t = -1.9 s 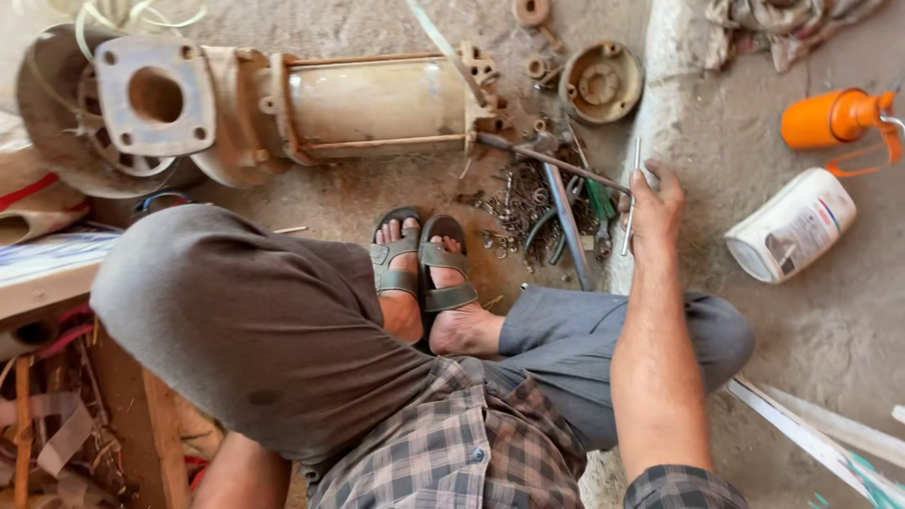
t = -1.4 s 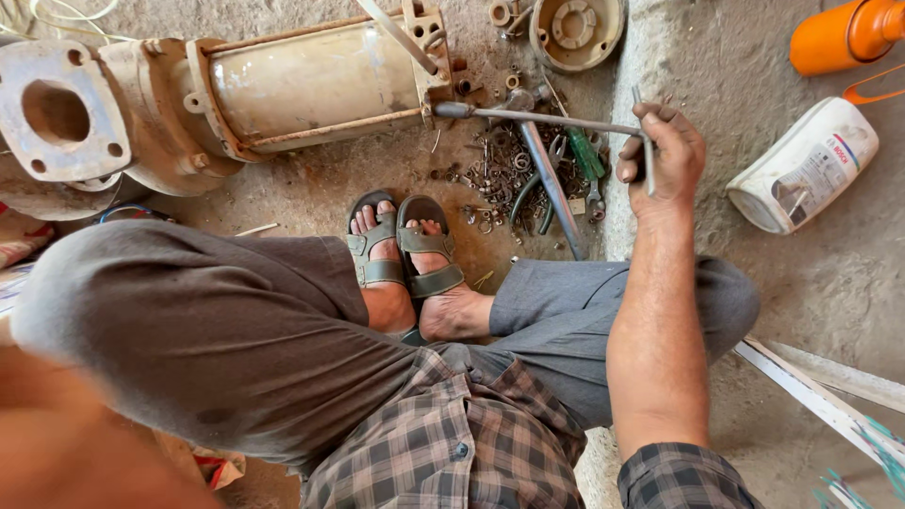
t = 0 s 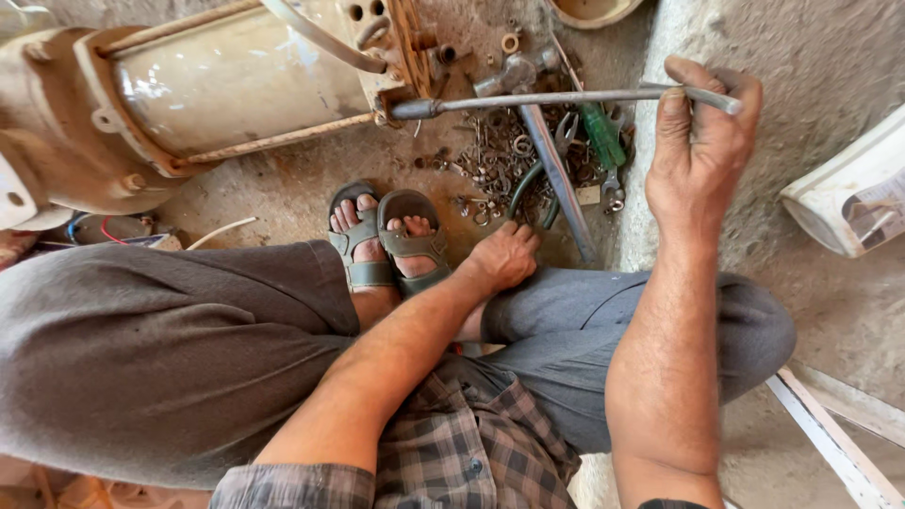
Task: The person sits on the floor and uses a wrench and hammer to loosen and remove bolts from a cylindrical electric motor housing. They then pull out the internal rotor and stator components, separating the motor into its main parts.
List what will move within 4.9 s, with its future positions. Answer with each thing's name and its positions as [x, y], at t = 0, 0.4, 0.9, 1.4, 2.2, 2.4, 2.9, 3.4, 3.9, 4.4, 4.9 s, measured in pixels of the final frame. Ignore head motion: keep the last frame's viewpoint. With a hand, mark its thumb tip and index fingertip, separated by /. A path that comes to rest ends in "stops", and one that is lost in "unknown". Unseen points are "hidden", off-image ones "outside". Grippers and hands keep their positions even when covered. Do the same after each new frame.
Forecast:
T-handle socket wrench: [566, 98] [559, 77] [594, 53] [622, 68] [617, 54] [611, 50] [610, 47] [639, 21] [657, 10] [653, 13] [645, 11]
steel ring spanner: hidden hidden [91, 318] [191, 277] [134, 272] [141, 271] [144, 263] [226, 207] [210, 268] [181, 301] [179, 224]
left hand: [525, 266]/[515, 267] [443, 290]/[437, 282] [146, 344]/[154, 323] [230, 293]/[229, 276] [202, 272]/[183, 260] [205, 279]/[190, 263] [211, 279]/[196, 265] [275, 235]/[269, 217] [255, 224]/[247, 218] [271, 320]/[240, 222] [246, 247]/[222, 206]
right hand: [676, 96]/[675, 75] [658, 52]/[660, 50] [697, 57]/[672, 43] [682, 65]/[666, 61] [696, 55]/[689, 45] [700, 46]/[690, 33] [682, 25]/[699, 38] [773, 7]/outside outside outside outside

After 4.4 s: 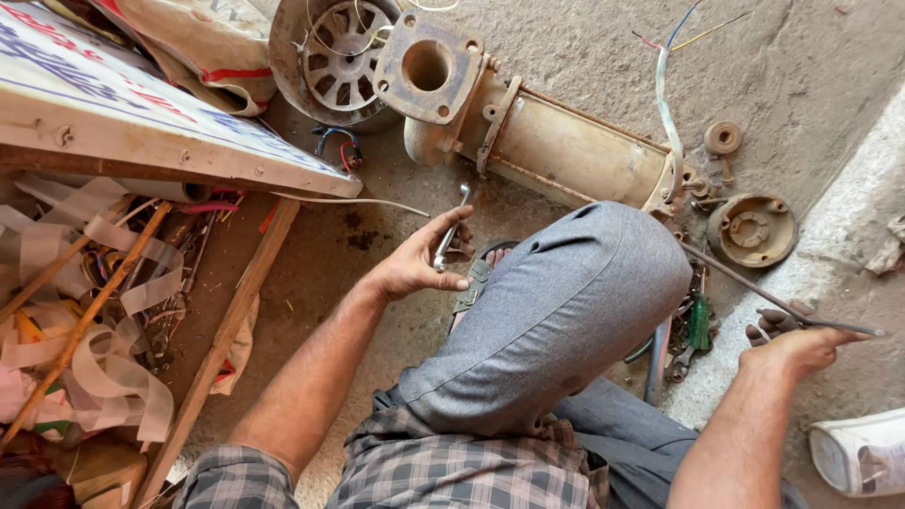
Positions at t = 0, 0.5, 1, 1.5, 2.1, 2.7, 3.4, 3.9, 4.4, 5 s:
T-handle socket wrench: [749, 286] [743, 280] [750, 279] [761, 261] [722, 287] [744, 271] [748, 271] [716, 314] [716, 322] [716, 338]
steel ring spanner: [451, 229] [443, 184] [453, 174] [457, 172] [474, 172] [481, 166] [470, 165] [445, 210] [469, 259] [469, 259]
left hand: [461, 285]/[469, 213] [423, 229]/[435, 194] [427, 206]/[443, 174] [433, 212]/[447, 178] [434, 215]/[443, 183] [430, 215]/[443, 182] [435, 213]/[443, 182] [443, 242]/[440, 220] [472, 144]/[472, 159] [479, 140]/[472, 152]
right hand: [873, 337]/[806, 310] [863, 326]/[802, 307] [859, 321]/[819, 298] [851, 284]/[867, 267] [772, 338]/[756, 324] [782, 282]/[820, 298] [838, 323]/[797, 317] [766, 339]/[757, 342] [670, 286]/[683, 290] [657, 215]/[644, 215]

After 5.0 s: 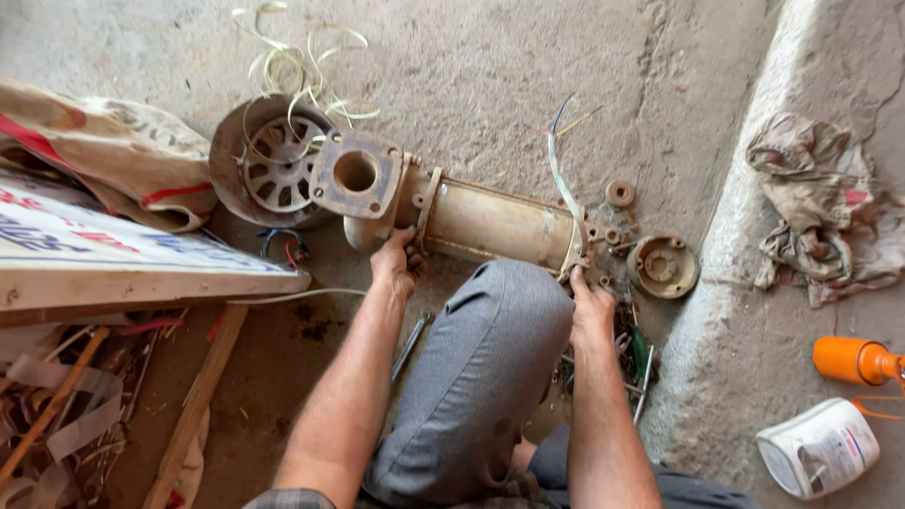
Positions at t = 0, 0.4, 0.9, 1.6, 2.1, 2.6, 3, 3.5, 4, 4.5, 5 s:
long rusty tie bolt: [488, 254] [488, 254] [488, 254] [488, 254] [488, 254] [488, 254] [488, 254] [488, 254] [505, 261] [535, 270] [783, 359]
left hand: [412, 226]/[407, 236] [412, 226]/[410, 236] [413, 218]/[414, 230] [413, 219]/[414, 234] [414, 222]/[413, 236] [414, 220]/[414, 238] [413, 221]/[410, 237] [410, 224]/[410, 237] [438, 240]/[443, 256] [505, 261]/[503, 277] [424, 285]/[431, 281]
right hand: [576, 270]/[567, 270] [578, 271]/[572, 272] [578, 268]/[575, 272] [576, 268]/[575, 268] [579, 274]/[575, 275] [579, 275]/[574, 276] [581, 276]/[576, 277] [581, 276]/[576, 278] [578, 279]/[573, 277] [598, 281]/[589, 288] [833, 386]/[838, 384]

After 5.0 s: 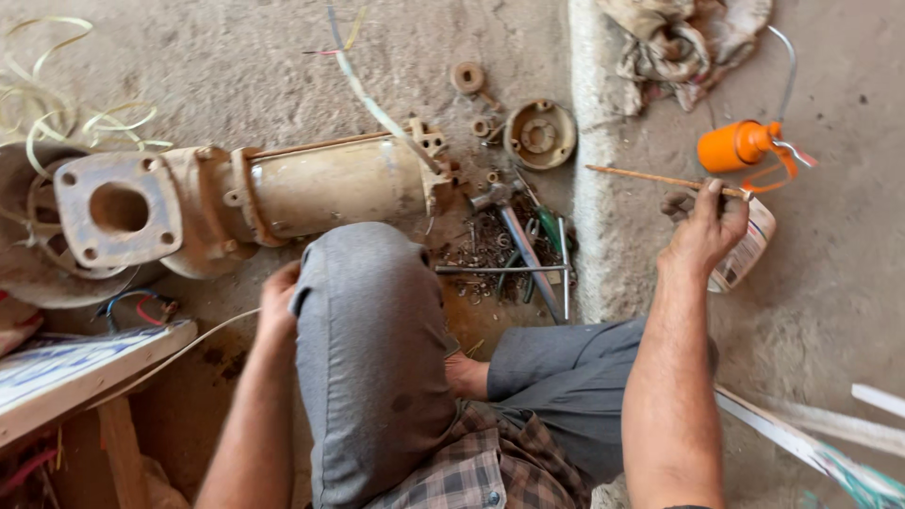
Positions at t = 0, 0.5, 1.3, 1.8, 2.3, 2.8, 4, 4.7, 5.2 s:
long rusty tie bolt: [665, 180] [674, 163] [689, 183] stops
left hand: [312, 270]/[320, 261] [258, 180]/[261, 155] [318, 137]/[316, 125] [345, 143]/[334, 141] [354, 142]/[343, 142] [359, 133]/[349, 135] [362, 143]/[346, 143] stops
right hand: [715, 183]/[719, 178] [651, 240]/[638, 228] [602, 202]/[604, 207] [491, 142]/[493, 138] [437, 134]/[435, 128] [439, 133]/[438, 128] [442, 138]/[442, 131] [434, 138]/[432, 129] [434, 142]/[431, 131]

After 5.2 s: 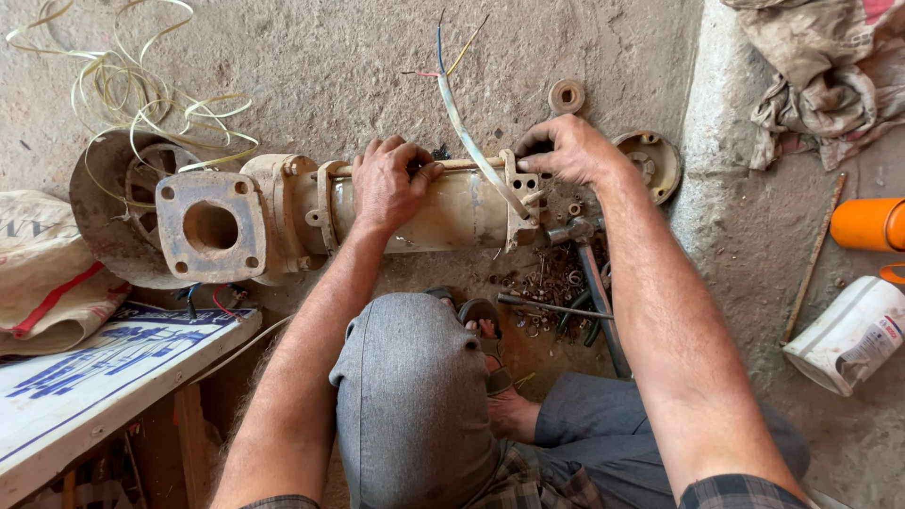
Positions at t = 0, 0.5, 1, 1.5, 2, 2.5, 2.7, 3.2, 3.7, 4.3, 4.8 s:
beige cylindrical pump motor: [351, 211] [351, 211] [351, 211] [351, 211] [351, 211] [351, 211] [351, 211] [351, 211] [351, 211] [348, 226] [388, 273]
small rusty nut: [519, 161] [518, 162] [552, 154] [630, 196] [705, 235] [776, 272] stops
left hand: [442, 168]/[427, 165] [441, 168]/[425, 164] [434, 157]/[419, 157] [438, 161]/[422, 161] [378, 207]/[364, 173] [396, 275]/[389, 261] [412, 243]/[406, 233] [414, 254]/[411, 247] [284, 237]/[270, 238] [204, 189]/[187, 210] [204, 323]/[224, 345]
right hand: [521, 170]/[519, 155] [520, 168]/[518, 153] [552, 160]/[554, 152] [761, 259]/[785, 251] [521, 316]/[533, 284] [520, 247]/[518, 240] [503, 235]/[505, 216] [499, 234]/[506, 210] [572, 186]/[560, 186] [521, 217]/[530, 219] [510, 329]/[542, 321]

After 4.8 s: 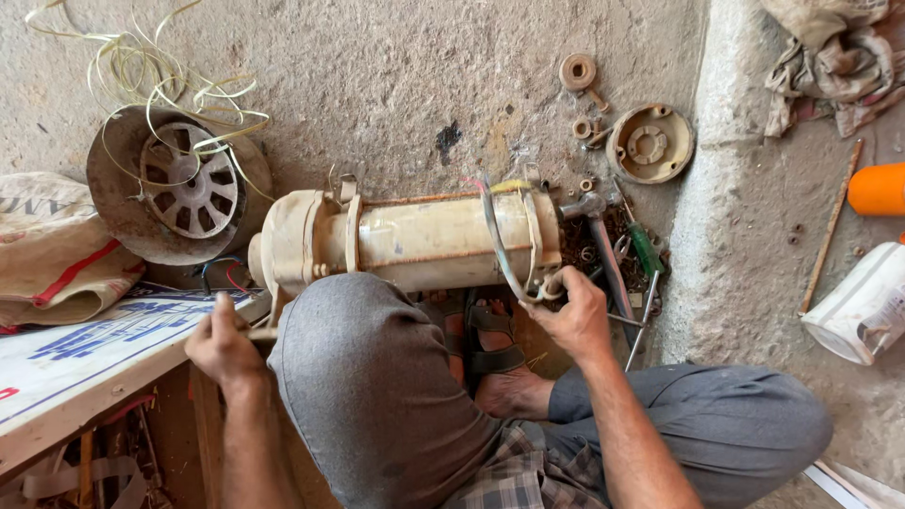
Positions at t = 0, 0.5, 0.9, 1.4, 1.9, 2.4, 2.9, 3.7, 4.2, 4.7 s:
T-handle socket wrench: [615, 318] [615, 318] [615, 318] [590, 317] [606, 295] [648, 246] [629, 205] [611, 213] [629, 201] [627, 213]
beige cylindrical pump motor: [400, 247] [406, 265] [412, 261] [412, 267] [416, 261] [414, 264] [408, 272] stops
left hand: [219, 295]/[238, 318] [292, 342]/[304, 357] [304, 343]/[307, 349] [344, 262]/[326, 240] [362, 244]/[360, 232] [361, 250]/[358, 236] [355, 252]/[351, 240] stops
right hand: [524, 301]/[556, 293] [534, 325]/[554, 311] [567, 315]/[577, 301] [610, 312]/[610, 298] [643, 287]/[639, 292] [696, 220]/[716, 232] [672, 183]/[696, 182] [641, 205]/[680, 178] [725, 139]/[712, 150] [744, 230]/[717, 204]

